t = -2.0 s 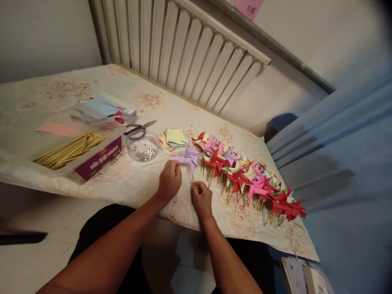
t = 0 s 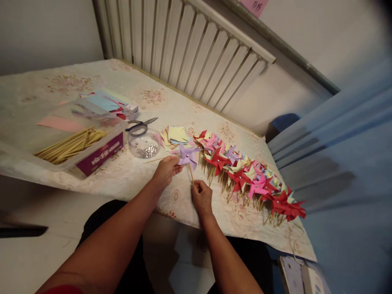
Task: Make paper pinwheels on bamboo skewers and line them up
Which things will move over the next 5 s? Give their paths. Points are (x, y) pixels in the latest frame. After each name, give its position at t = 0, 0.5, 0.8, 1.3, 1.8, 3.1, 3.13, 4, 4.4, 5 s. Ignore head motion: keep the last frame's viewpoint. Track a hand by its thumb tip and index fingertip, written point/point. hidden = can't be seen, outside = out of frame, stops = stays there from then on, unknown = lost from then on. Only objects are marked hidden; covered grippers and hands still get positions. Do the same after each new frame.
left hand: (181, 160)/(178, 160) (180, 160)/(177, 160) (182, 160)/(179, 160) (181, 160)/(180, 157) (185, 160)/(182, 159) (183, 168)/(182, 160) (184, 168)/(183, 161) (189, 164)/(188, 165) (187, 168)/(186, 160) (178, 156)/(179, 153)

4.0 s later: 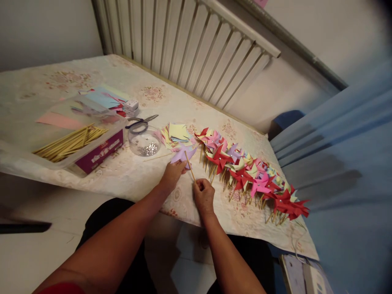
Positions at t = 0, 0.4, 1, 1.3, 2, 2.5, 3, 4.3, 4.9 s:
left hand: (190, 162)/(189, 163) (188, 166)/(187, 158) (179, 154)/(180, 151) (182, 159)/(182, 157) (188, 163)/(188, 164) (181, 159)/(178, 149) (182, 161)/(181, 152) (183, 158)/(180, 160) (173, 149)/(175, 156)

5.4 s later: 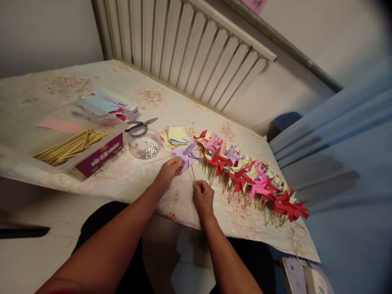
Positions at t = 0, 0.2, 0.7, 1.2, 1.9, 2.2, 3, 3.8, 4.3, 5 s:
purple paper pinwheel on a bamboo skewer: (187, 157) (187, 157) (186, 157) (186, 157) (192, 160) (206, 172) (246, 186) (250, 187) (252, 187) (259, 189)
left hand: (184, 160)/(182, 164) (186, 164)/(183, 167) (190, 167)/(187, 169) (192, 168)/(189, 171) (183, 182)/(184, 185) (183, 185)/(185, 187) (182, 185)/(183, 184) stops
right hand: (197, 186)/(194, 186) (196, 186)/(194, 186) (197, 186)/(194, 187) (196, 186)/(194, 186) (199, 190)/(196, 190) (209, 207)/(207, 205) (245, 221)/(243, 218) (247, 219)/(245, 218) (248, 216)/(245, 217) (253, 218)/(249, 217)

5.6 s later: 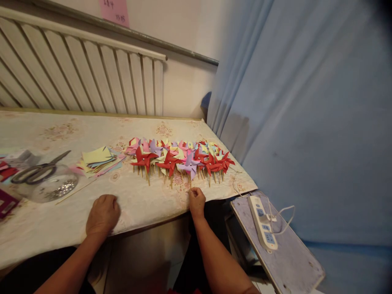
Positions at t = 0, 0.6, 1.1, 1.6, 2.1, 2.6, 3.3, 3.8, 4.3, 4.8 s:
purple paper pinwheel on a bamboo skewer: (189, 166) (196, 164) (218, 159) (214, 161) (200, 161) stops
right hand: (191, 191)/(190, 192) (197, 190)/(195, 190) (212, 183)/(211, 183) (210, 184)/(208, 184) (203, 185)/(201, 185) stops

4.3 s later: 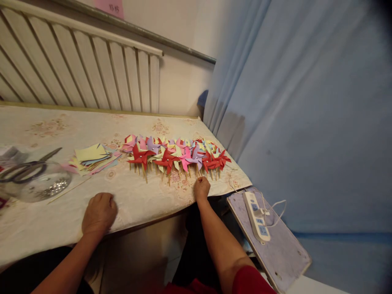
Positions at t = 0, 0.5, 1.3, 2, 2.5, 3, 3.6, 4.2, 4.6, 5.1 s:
right hand: (200, 181)/(197, 181) (200, 181)/(197, 181) (201, 183)/(199, 181) (174, 198)/(170, 193) stops

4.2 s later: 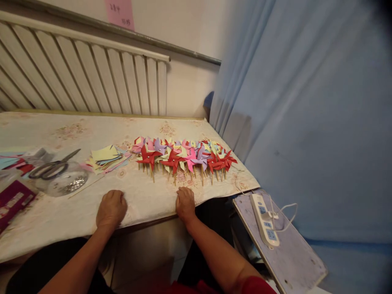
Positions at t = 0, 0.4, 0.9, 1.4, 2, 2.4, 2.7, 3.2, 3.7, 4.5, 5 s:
left hand: (122, 197)/(124, 196) (122, 196)/(124, 195) (123, 196)/(124, 195) (123, 197)/(125, 195) (123, 196)/(123, 195) (122, 197)/(124, 196) (122, 197)/(124, 196) (120, 200)/(124, 200) (121, 194)/(125, 195) (115, 187)/(116, 188) (115, 188)/(117, 190)
right hand: (180, 197)/(176, 193) (179, 196)/(176, 193) (181, 195)/(177, 194) (197, 189)/(192, 188) (209, 188)/(205, 188) (205, 190)/(201, 189) (205, 190)/(201, 189) (198, 194)/(196, 193) (187, 196)/(187, 197) (105, 163)/(101, 163) (105, 164)/(104, 165)

